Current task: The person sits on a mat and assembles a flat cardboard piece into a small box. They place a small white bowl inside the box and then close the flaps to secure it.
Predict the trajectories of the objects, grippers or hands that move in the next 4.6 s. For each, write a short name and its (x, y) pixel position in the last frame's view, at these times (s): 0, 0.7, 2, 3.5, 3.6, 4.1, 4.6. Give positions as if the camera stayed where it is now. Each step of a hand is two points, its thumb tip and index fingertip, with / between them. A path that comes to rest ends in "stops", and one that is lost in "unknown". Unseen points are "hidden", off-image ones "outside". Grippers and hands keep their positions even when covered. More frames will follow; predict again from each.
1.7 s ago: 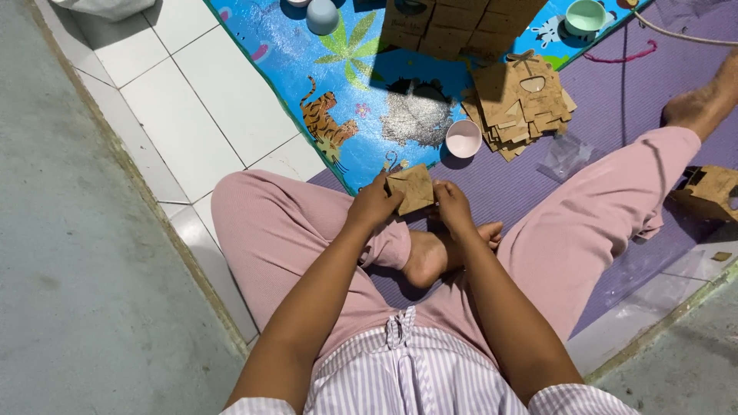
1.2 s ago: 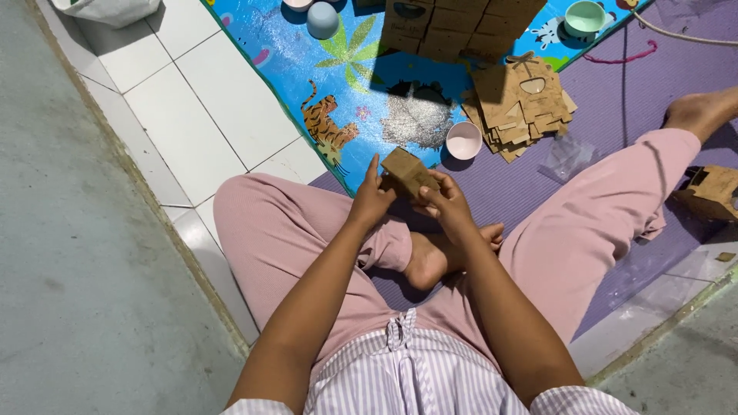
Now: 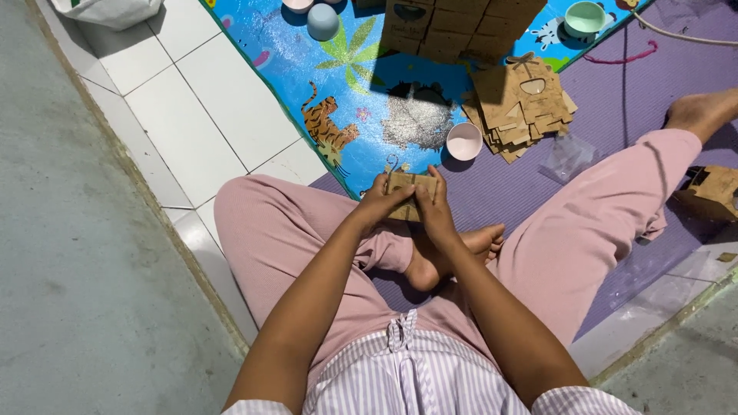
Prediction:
small folded cardboard box: (409, 195) (409, 188) (565, 41) outside stops
left hand: (416, 187)/(401, 181) (401, 169)/(390, 152) (380, 178)/(383, 184) (402, 193)/(405, 192) (400, 197)/(402, 195) (442, 285)/(435, 240) (431, 280)/(431, 240)
right hand: (417, 185)/(429, 164) (423, 186)/(432, 166) (591, 74)/(596, 60) (578, 143)/(580, 140) (584, 188)/(588, 178) (576, 197)/(585, 192) (491, 132)/(500, 104)

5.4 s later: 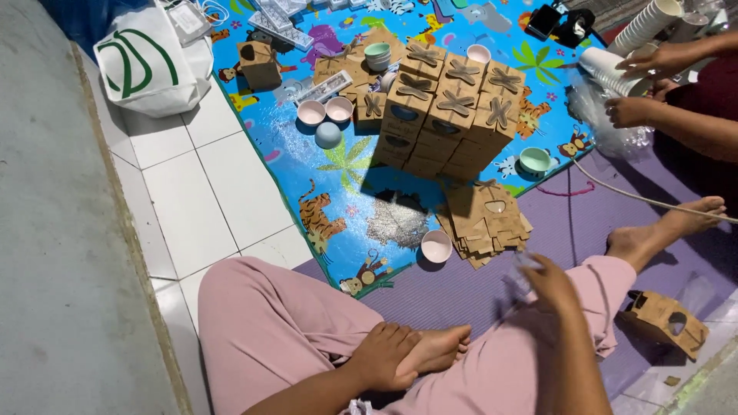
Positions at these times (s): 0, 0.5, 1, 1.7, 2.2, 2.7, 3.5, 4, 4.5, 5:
left hand: (415, 373)/(418, 332) (424, 377)/(420, 349) (433, 373)/(415, 355) (402, 385)/(405, 358) (405, 374)/(404, 364) (398, 362)/(392, 355) (377, 302)/(371, 296) (370, 308)/(362, 304) (366, 304)/(358, 299) (369, 304)/(362, 297)
right hand: (523, 269)/(531, 255) (578, 335)/(609, 309) (566, 293)/(585, 311) (401, 312)/(430, 287) (389, 310)/(397, 311) (395, 329)/(388, 314) (475, 254)/(483, 241) (450, 258)/(476, 230) (477, 239)/(478, 236) (466, 254)/(480, 243)

